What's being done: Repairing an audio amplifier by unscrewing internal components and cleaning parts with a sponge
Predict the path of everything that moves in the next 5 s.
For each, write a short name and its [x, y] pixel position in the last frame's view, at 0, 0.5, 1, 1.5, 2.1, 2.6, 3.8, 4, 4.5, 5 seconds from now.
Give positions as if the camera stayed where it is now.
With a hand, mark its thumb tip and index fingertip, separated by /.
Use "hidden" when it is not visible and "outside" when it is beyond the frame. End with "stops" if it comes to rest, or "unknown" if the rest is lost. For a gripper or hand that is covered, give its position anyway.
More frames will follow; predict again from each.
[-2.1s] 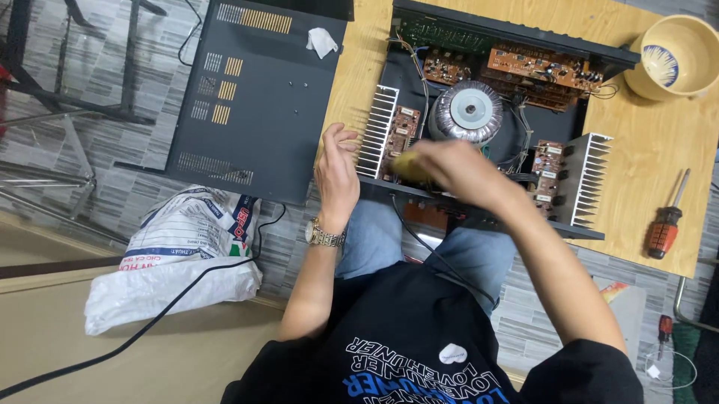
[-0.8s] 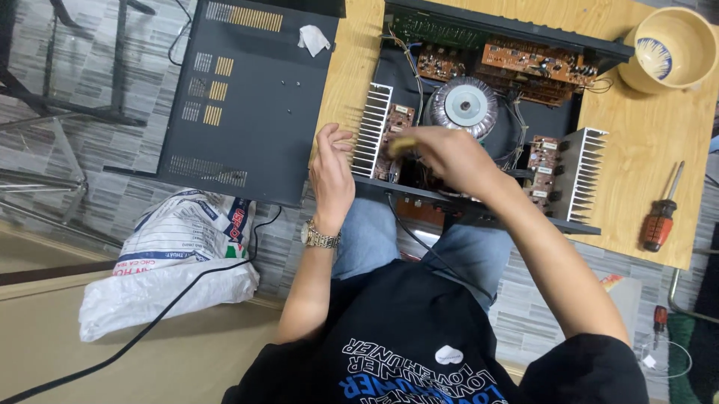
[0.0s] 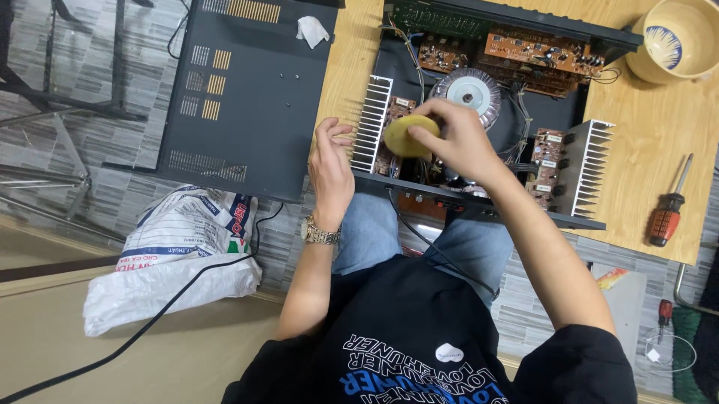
round yellow sponge: [410, 135] [363, 141] [385, 136] [375, 157] [430, 64] [379, 125] [417, 66] [418, 45] [404, 28] [369, 64]
right hand: [410, 129]/[410, 116] [380, 151]/[374, 150] [409, 133]/[384, 124] [394, 155]/[379, 156] [448, 76]/[432, 48] [393, 139]/[374, 133] [434, 65]/[420, 29] [436, 39]/outside [400, 55]/[403, 27] [383, 71]/[377, 68]

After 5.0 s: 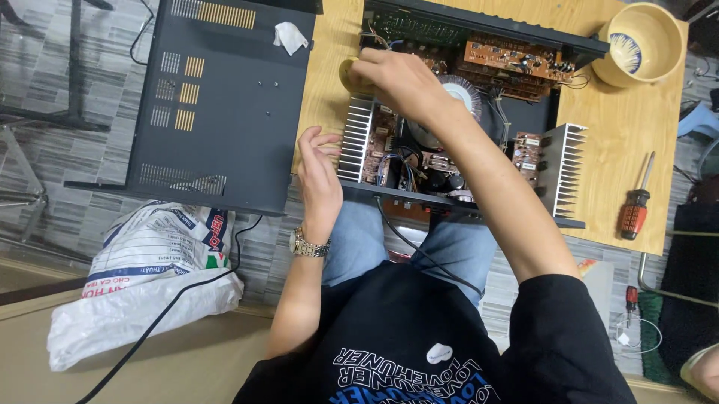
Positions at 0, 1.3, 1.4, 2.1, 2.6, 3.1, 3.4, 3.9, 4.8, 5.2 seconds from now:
round yellow sponge: [354, 75] [357, 37] [361, 46] hidden hidden [369, 29] [479, 138] [525, 186] stops
left hand: [316, 152]/[322, 129] [314, 152]/[322, 130] [314, 152]/[322, 131] [320, 151]/[325, 132] [320, 150]/[324, 131] [317, 149]/[322, 129] [343, 115]/[343, 115] [344, 80]/[351, 91] [339, 38]/[349, 47] [333, 69]/[335, 81]
right hand: [368, 82]/[362, 79] [377, 43]/[369, 33] [385, 49]/[369, 46] [337, 72]/[335, 71] [332, 71]/[333, 82] [383, 44]/[380, 42] [469, 153]/[475, 138] [522, 184]/[525, 182] stops

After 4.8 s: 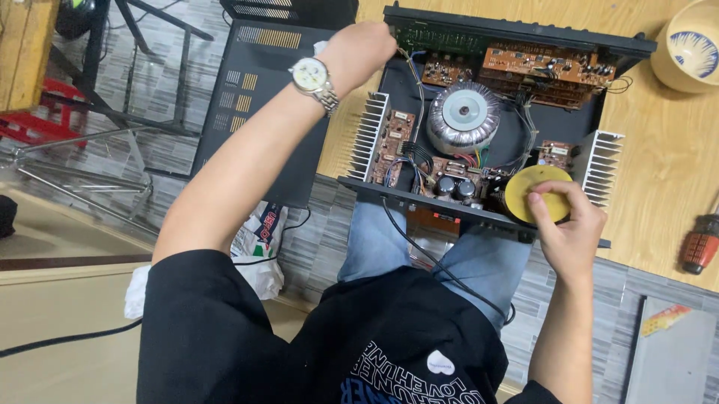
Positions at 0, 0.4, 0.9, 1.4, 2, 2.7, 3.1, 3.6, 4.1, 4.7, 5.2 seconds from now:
left hand: [364, 51]/[373, 59] [358, 79]/[359, 90] [372, 88]/[373, 93] [376, 88]/[374, 97] [350, 66]/[367, 74] [380, 80]/[379, 94] [386, 82]/[382, 97] [378, 86]/[374, 98] [380, 83]/[376, 95] [378, 88]/[372, 98] [374, 90]/[371, 99]

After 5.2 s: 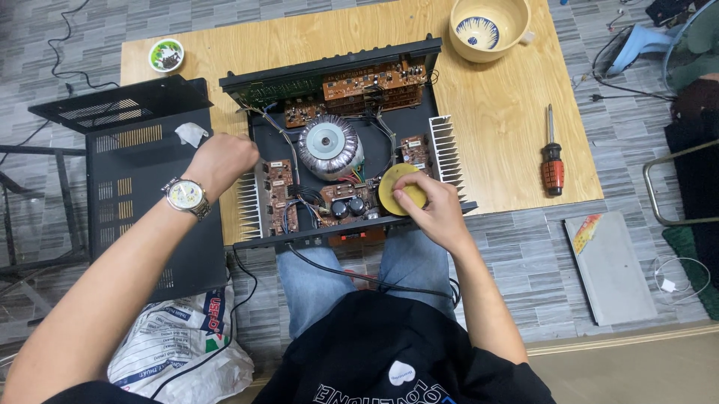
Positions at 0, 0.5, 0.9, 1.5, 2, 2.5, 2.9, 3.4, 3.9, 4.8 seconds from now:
round yellow sponge: [402, 189] [402, 189] [401, 189] [400, 180] [380, 167] [228, 151] [242, 147] [248, 144] [242, 143] [251, 171]
left hand: [241, 153]/[242, 162] [236, 156]/[240, 159] [216, 138]/[217, 139] [334, 175]/[324, 161] [375, 179]/[371, 169] [216, 156]/[225, 144] [239, 160]/[240, 133] [240, 159]/[244, 141] [237, 158]/[238, 136] [229, 193]/[252, 170]
right hand: [395, 189]/[394, 186] [394, 189]/[393, 186] [398, 191]/[394, 187] [401, 187]/[400, 172] [404, 187]/[423, 145] [399, 187]/[406, 161] [397, 191]/[400, 168] [394, 192]/[394, 174] [395, 192]/[393, 179] [395, 192]/[392, 182]

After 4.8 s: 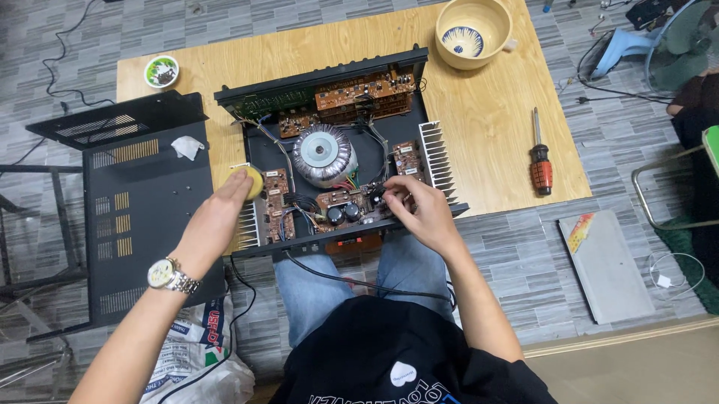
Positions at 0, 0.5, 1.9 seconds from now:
round yellow sponge: [248, 182] [251, 214] [270, 226]
left hand: [227, 204]/[249, 180] [233, 235]/[256, 214] [274, 230]/[261, 213]
right hand: [390, 197]/[386, 187] [388, 197]/[384, 185] [401, 184]/[401, 175]

